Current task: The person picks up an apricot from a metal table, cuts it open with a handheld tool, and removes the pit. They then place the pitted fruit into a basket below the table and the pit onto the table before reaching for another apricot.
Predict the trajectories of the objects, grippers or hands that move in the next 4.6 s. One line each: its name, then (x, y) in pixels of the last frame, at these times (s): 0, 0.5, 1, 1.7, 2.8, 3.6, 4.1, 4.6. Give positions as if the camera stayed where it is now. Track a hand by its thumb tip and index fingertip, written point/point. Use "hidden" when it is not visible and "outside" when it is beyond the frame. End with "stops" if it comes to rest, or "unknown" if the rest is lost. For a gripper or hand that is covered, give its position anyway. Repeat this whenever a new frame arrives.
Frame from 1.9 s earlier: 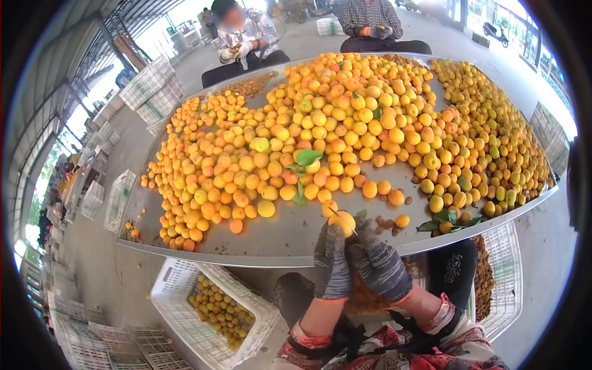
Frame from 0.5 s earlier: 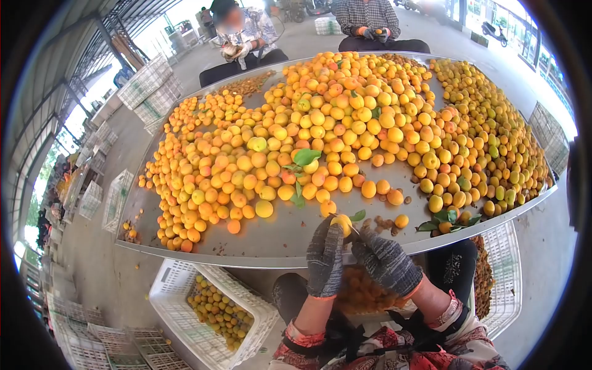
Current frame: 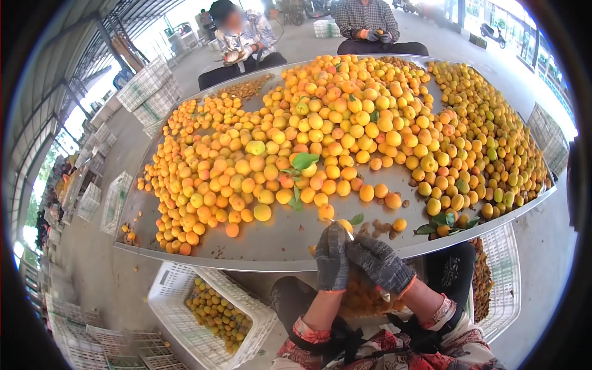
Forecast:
curved pitting knife with red handle: (353, 240) (363, 233) (379, 240) (382, 245) (388, 202) (382, 187) (369, 211) (363, 200)
yellow-orange apricot: (341, 229) (349, 241) (333, 239) (368, 248) (343, 227) (343, 228) (340, 228) (337, 225)
left hand: (339, 231)/(341, 227) (342, 237)/(347, 237) (315, 233)/(334, 227) (360, 251)/(360, 241) (329, 222)/(339, 217) (344, 224)/(343, 216) (328, 221)/(338, 217) (328, 221)/(338, 217)
right hand: (355, 257)/(346, 241) (351, 260)/(347, 225) (359, 258)/(363, 228) (371, 255)/(364, 231) (365, 201)/(375, 183) (371, 184)/(377, 173) (380, 189)/(380, 187) (354, 209)/(354, 197)

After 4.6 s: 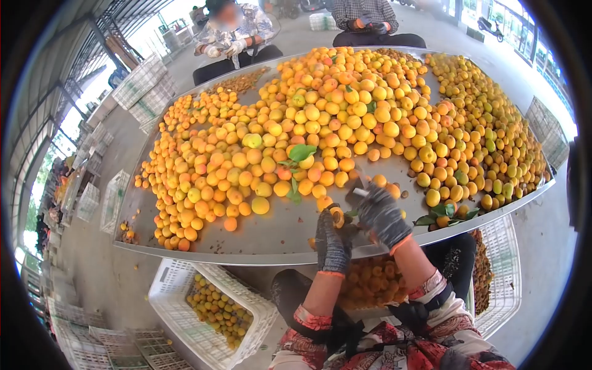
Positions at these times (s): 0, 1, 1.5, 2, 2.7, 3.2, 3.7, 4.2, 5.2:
curved pitting knife with red handle: (362, 191) (381, 209) (378, 207) (363, 219) (357, 235) (351, 229) (353, 221) (357, 221) (358, 224)
yellow-orange apricot: (336, 216) (370, 272) hidden hidden hidden hidden hidden hidden hidden
orange apricot: (324, 203) (324, 203) (328, 202) (336, 212) (336, 227) (341, 224) (340, 217) stops
left hand: (327, 212)/(337, 209) (366, 249)/(352, 227) (334, 204)/(317, 197) (335, 219)/(329, 200) (336, 234)/(336, 214) (339, 229)/(343, 219) (342, 221)/(344, 212) (346, 223)/(346, 212) (340, 220)/(340, 210)
right hand: (353, 200)/(352, 188) (369, 213)/(374, 205) (372, 221)/(374, 206) (368, 241)/(366, 217) (362, 252)/(360, 236) (357, 248)/(355, 236) (363, 248)/(353, 231) (370, 243)/(358, 229) (365, 244)/(361, 227)

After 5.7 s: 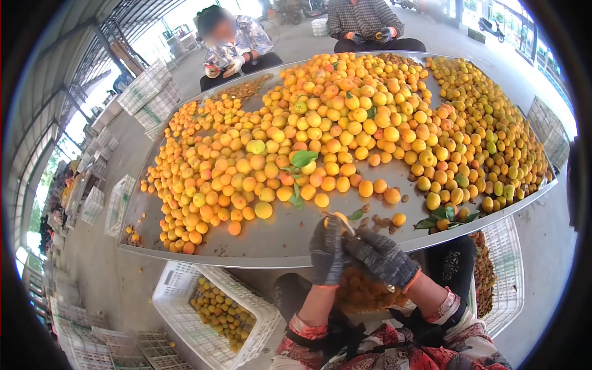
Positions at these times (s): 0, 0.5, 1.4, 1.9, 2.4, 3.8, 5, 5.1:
curved pitting knife with red handle: (354, 235) (362, 223) (390, 225) (380, 232) (373, 240) (406, 193) (362, 206) (364, 207)
orange apricot: (337, 223) (353, 235) (372, 233) (363, 238) (360, 242) (354, 230) (333, 221) (331, 220)
left hand: (333, 223)/(335, 220) (345, 237)/(347, 230) (365, 267)/(367, 256) (352, 249)/(353, 234) (353, 239)/(351, 232) (342, 225)/(352, 220) (321, 213)/(330, 208) (320, 213)/(334, 209)
right hand: (355, 255)/(350, 242) (354, 251)/(354, 220) (386, 234)/(376, 219) (374, 242)/(369, 223) (359, 257)/(359, 230) (392, 189)/(388, 183) (350, 219)/(350, 202) (355, 215)/(355, 197)

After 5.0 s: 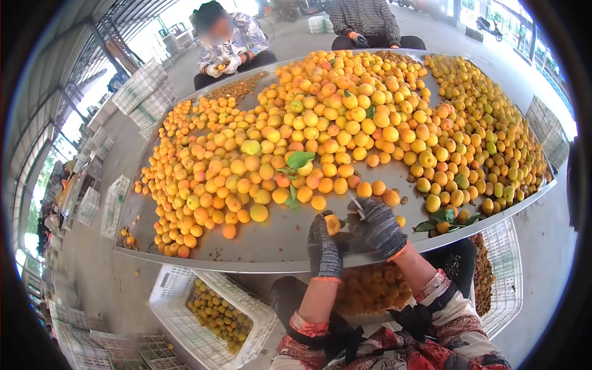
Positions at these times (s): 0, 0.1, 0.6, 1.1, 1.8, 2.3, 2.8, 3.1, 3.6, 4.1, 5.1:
curved pitting knife with red handle: (361, 210) (363, 211) (382, 202) (371, 207) (385, 204) (387, 201) (366, 231) (371, 234) (367, 274) (367, 288) (364, 252)
yellow apricot: (318, 202) (318, 202) (318, 202) (326, 201) (345, 209) (332, 209) (322, 230) (345, 246) (334, 266) (340, 291) (346, 247)
left hand: (318, 217)/(328, 211) (318, 218)/(331, 213) (366, 268)/(360, 250) (330, 215)/(319, 194) (365, 218)/(355, 199) (329, 214)/(324, 198) (308, 232)/(324, 212) (340, 255)/(338, 233) (319, 275)/(330, 249) (330, 300)/(340, 275) (341, 250)/(340, 233)
right hand: (349, 224)/(348, 206) (354, 220)/(354, 201) (367, 214)/(369, 193) (369, 226)/(371, 210) (383, 216)/(381, 204) (383, 218)/(381, 201) (366, 250)/(362, 230) (373, 251)/(370, 232) (377, 298)/(374, 280) (374, 317)/(364, 300) (370, 281)/(361, 261)

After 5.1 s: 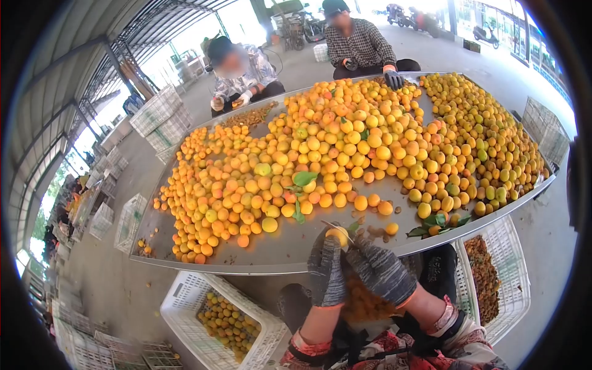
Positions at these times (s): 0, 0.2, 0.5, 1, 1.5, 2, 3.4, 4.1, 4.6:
curved pitting knife with red handle: (352, 242) (355, 241) (349, 241) (357, 240) (378, 225) (363, 244) (381, 240) (379, 246) (374, 241)
yellow apricot: (337, 238) (341, 236) (338, 235) (347, 235) (345, 244) (356, 255) (348, 254) (362, 247) (354, 244)
left hand: (332, 240)/(333, 229) (339, 238)/(340, 232) (331, 236)/(334, 228) (347, 235)/(349, 232) (334, 238)/(348, 235) (344, 250)/(353, 246) (337, 249)/(349, 242) (350, 260)/(350, 249) (354, 251)/(347, 237)
right hand: (359, 268)/(350, 250) (362, 268)/(353, 249) (355, 264)/(348, 244) (357, 262)/(352, 243) (366, 251)/(369, 224) (356, 267)/(354, 236) (368, 247)/(365, 238) (372, 249)/(366, 237) (362, 248)/(361, 235)

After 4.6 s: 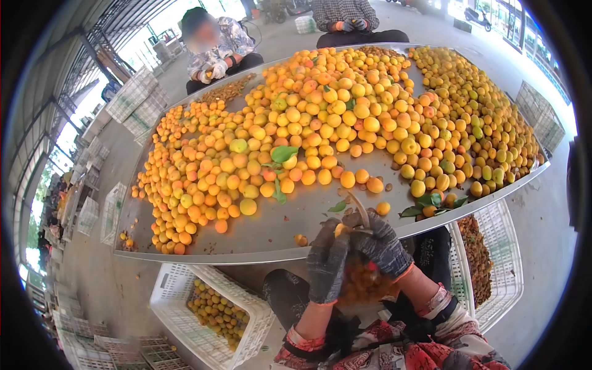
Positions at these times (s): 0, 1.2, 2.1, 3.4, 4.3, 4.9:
curved pitting knife with red handle: (365, 227) (357, 178) (354, 179) (387, 187) (347, 206) (341, 216)
yellow apricot: (342, 230) (327, 220) (316, 210) (346, 258) hidden hidden
reddish-orange apricot: (375, 185) hidden hidden (374, 183) (321, 216) (306, 222)
left hand: (342, 239)/(334, 223) (310, 211)/(318, 207) (297, 198)/(319, 200) (344, 260)/(343, 247) (320, 224)/(315, 209) (297, 232)/(300, 209)
right hand: (351, 235)/(350, 220) (357, 164)/(348, 153) (360, 152)/(355, 154) (371, 199)/(374, 191) (344, 225)/(335, 198) (352, 236)/(346, 213)

